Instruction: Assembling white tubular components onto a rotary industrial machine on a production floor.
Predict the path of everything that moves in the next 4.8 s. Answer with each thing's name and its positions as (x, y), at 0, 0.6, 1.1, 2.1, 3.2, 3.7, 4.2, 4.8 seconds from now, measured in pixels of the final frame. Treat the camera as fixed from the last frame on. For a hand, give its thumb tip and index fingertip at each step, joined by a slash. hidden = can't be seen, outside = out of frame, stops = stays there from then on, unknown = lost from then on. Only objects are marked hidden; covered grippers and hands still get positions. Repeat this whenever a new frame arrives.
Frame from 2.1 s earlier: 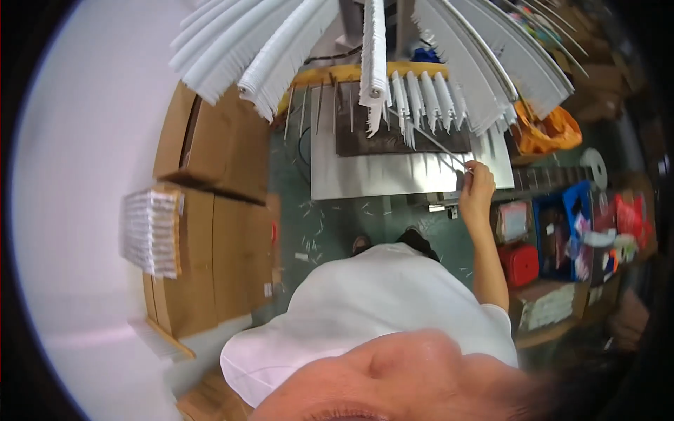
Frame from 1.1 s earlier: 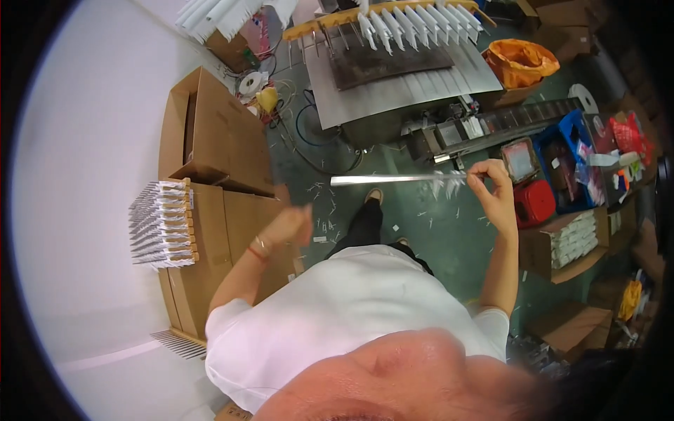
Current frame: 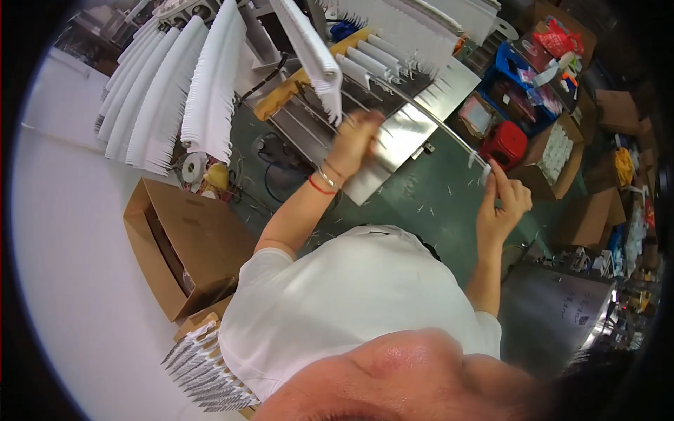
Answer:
long thin metal rod: (434, 119) (410, 102) (411, 130) (450, 125) (416, 140) (432, 142) (453, 107) (478, 146)
bunch of white plastic pieces 1: (355, 72) (393, 100) (445, 158) (477, 164) (440, 159) (443, 161) (456, 123) (479, 156)
left hand: (375, 124)/(385, 124) (372, 102)/(376, 92) (421, 141)/(426, 117) (336, 63)/(341, 68) (384, 120)/(396, 109) (403, 168)/(404, 112) (383, 112)/(370, 69) (407, 118)/(407, 110)
right hand: (491, 176)/(491, 163) (461, 146)/(463, 128) (480, 176)/(483, 172) (505, 186)/(506, 185) (504, 164)/(505, 153) (511, 177)/(513, 167) (518, 156)/(528, 148) (536, 192)/(537, 186)

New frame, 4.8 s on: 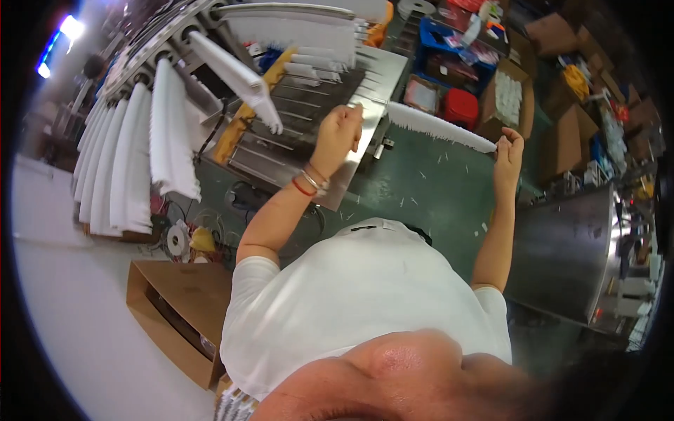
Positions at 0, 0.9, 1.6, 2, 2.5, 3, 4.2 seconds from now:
long thin metal rod: (434, 118) (437, 21) outside outside outside outside (433, 30)
bunch of white plastic pieces 1: (437, 126) (441, 18) outside outside outside outside outside
left hand: (359, 115)/(357, 109) (455, 79)/(455, 77) (386, 101)/(379, 98) (332, 139)/(324, 137) (346, 132)/(343, 132) (350, 132)/(346, 132) (379, 88)/(405, 101)
right hand: (502, 137)/(501, 131) (458, 80)/(458, 76) (457, 21)/(455, 20) outside outside outside (476, 23)/(476, 23)

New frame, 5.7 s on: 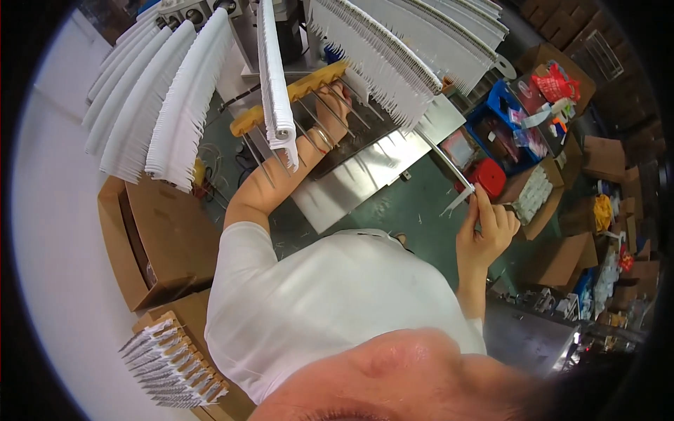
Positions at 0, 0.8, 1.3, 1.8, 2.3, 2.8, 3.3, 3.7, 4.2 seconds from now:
long thin metal rod: (427, 140) (423, 133) (438, 164) (420, 137) (426, 130) (458, 145) (433, 114) (469, 158) (504, 169)
bunch of white plastic pieces 2: hidden hidden hidden (412, 145) (424, 136) (461, 159) (436, 124) (473, 165) (507, 167)
left hand: (355, 94)/(352, 97) (354, 96)/(354, 102) (350, 92)/(348, 98) (378, 116)/(382, 118) (359, 94)/(361, 99) (376, 122)/(377, 121) (374, 105)/(379, 78) (399, 138)/(399, 133) (451, 182)/(455, 191)
right hand: (477, 198)/(479, 184) (466, 193)/(469, 178) (479, 224)/(484, 209) (461, 183)/(461, 168) (472, 185)/(475, 167) (498, 205)/(499, 205) (479, 162)/(482, 159) (524, 197)/(521, 196) (549, 145)/(547, 139)

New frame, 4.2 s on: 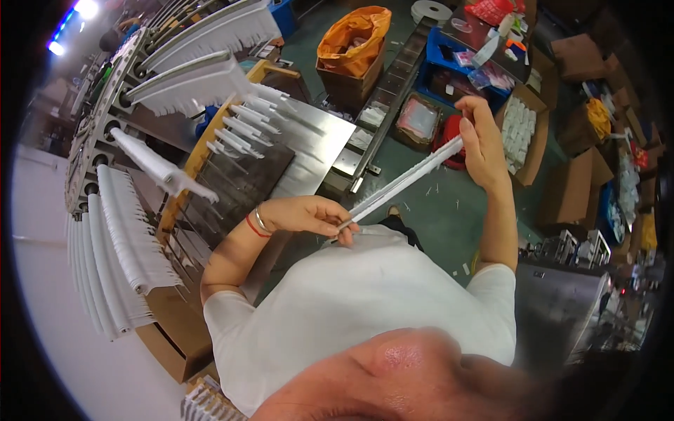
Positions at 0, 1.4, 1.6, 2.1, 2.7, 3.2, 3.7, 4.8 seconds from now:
long thin metal rod: (403, 182) outside outside (230, 2) (222, 3) outside (389, 130) (300, 179)
bunch of white plastic pieces 2: (405, 179) outside outside (225, 14) stops
left hand: (340, 225)/(354, 228) (259, 207)/(254, 203) (261, 207)/(257, 204) (267, 207)/(264, 203) (268, 202)/(266, 198) (266, 203)/(268, 201) (384, 120)/(401, 135) (323, 222)/(330, 221)
right hand: (468, 114)/(464, 103) outside outside outside outside outside (419, 57)/(408, 49) (368, 216)/(364, 202)

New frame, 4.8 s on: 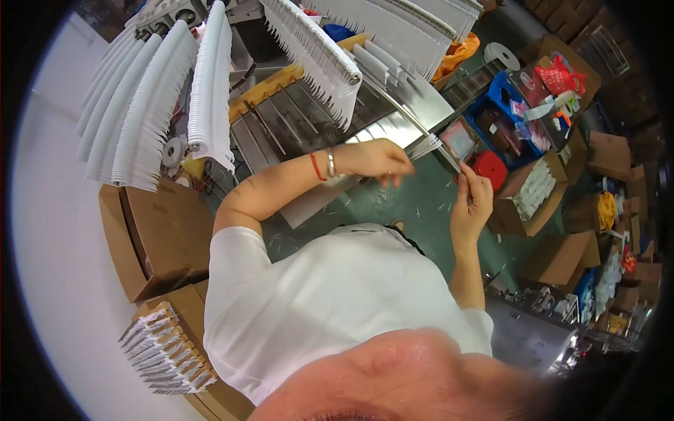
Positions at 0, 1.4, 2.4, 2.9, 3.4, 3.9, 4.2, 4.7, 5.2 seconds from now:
long thin metal rod: (416, 124) (439, 107) (476, 166) (509, 211) (539, 115) (519, 87) (502, 61) outside outside
bunch of white plastic pieces 3: (371, 63) (444, 126) (477, 169) (496, 205) (526, 113) (514, 85) (497, 61) outside outside
left hand: (408, 172)/(406, 177) (356, 63)/(360, 63) (426, 103)/(416, 119) (436, 204)/(435, 210) (517, 175)/(518, 171) (524, 151)/(524, 148) (510, 132)/(509, 123) (425, 116)/(423, 111) (394, 114)/(390, 109)
right hand: (463, 177)/(464, 165) (489, 182)/(491, 167) (526, 201)/(527, 195) (555, 206)/(569, 196) (524, 189)/(527, 186) (526, 146)/(526, 143) (509, 117)/(510, 114) (499, 41)/(501, 40) outside

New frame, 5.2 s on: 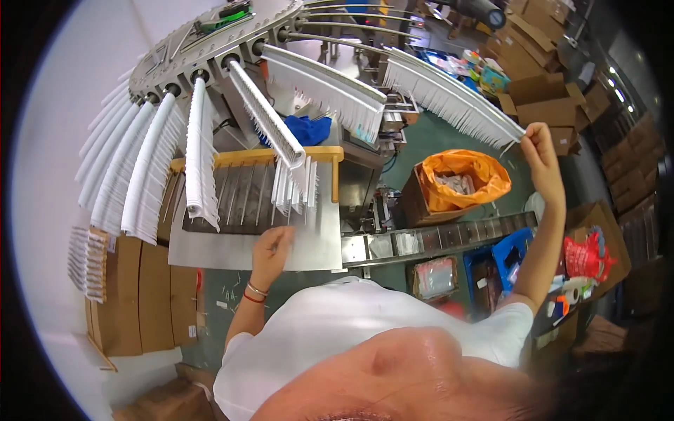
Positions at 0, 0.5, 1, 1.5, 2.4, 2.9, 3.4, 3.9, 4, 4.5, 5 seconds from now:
long thin metal rod: (463, 84) (366, 48) (378, 54) (374, 64) (496, 161) (362, 320) (354, 262) (304, 259) (300, 267) (278, 254) (292, 268)
bunch of white plastic pieces 3: (455, 98) (355, 63) (340, 78) stops
bunch of white plastic pieces 4: (281, 187) (281, 187) (281, 187) (281, 187) (281, 187) (281, 187) (281, 187) (281, 187) (281, 187) (285, 242) (292, 298)
left hand: (289, 238)/(292, 231) (259, 228)/(259, 223) (269, 238)/(270, 235) (276, 250)/(278, 245) (278, 247)/(280, 242) (348, 325)/(350, 329) (354, 291)/(365, 289) (284, 311)/(292, 316) (287, 285)/(286, 289) (307, 194)/(306, 199) (329, 164)/(333, 168)
right hand: (525, 138)/(526, 135) (451, 88)/(451, 81) (461, 112)/(462, 108) (448, 121)/(451, 117) (541, 236)/(541, 230) (421, 314)/(424, 297) (352, 332)/(353, 313) (312, 326)/(319, 319) (307, 338)/(312, 331) (289, 325)/(285, 312) (296, 349)/(297, 338)

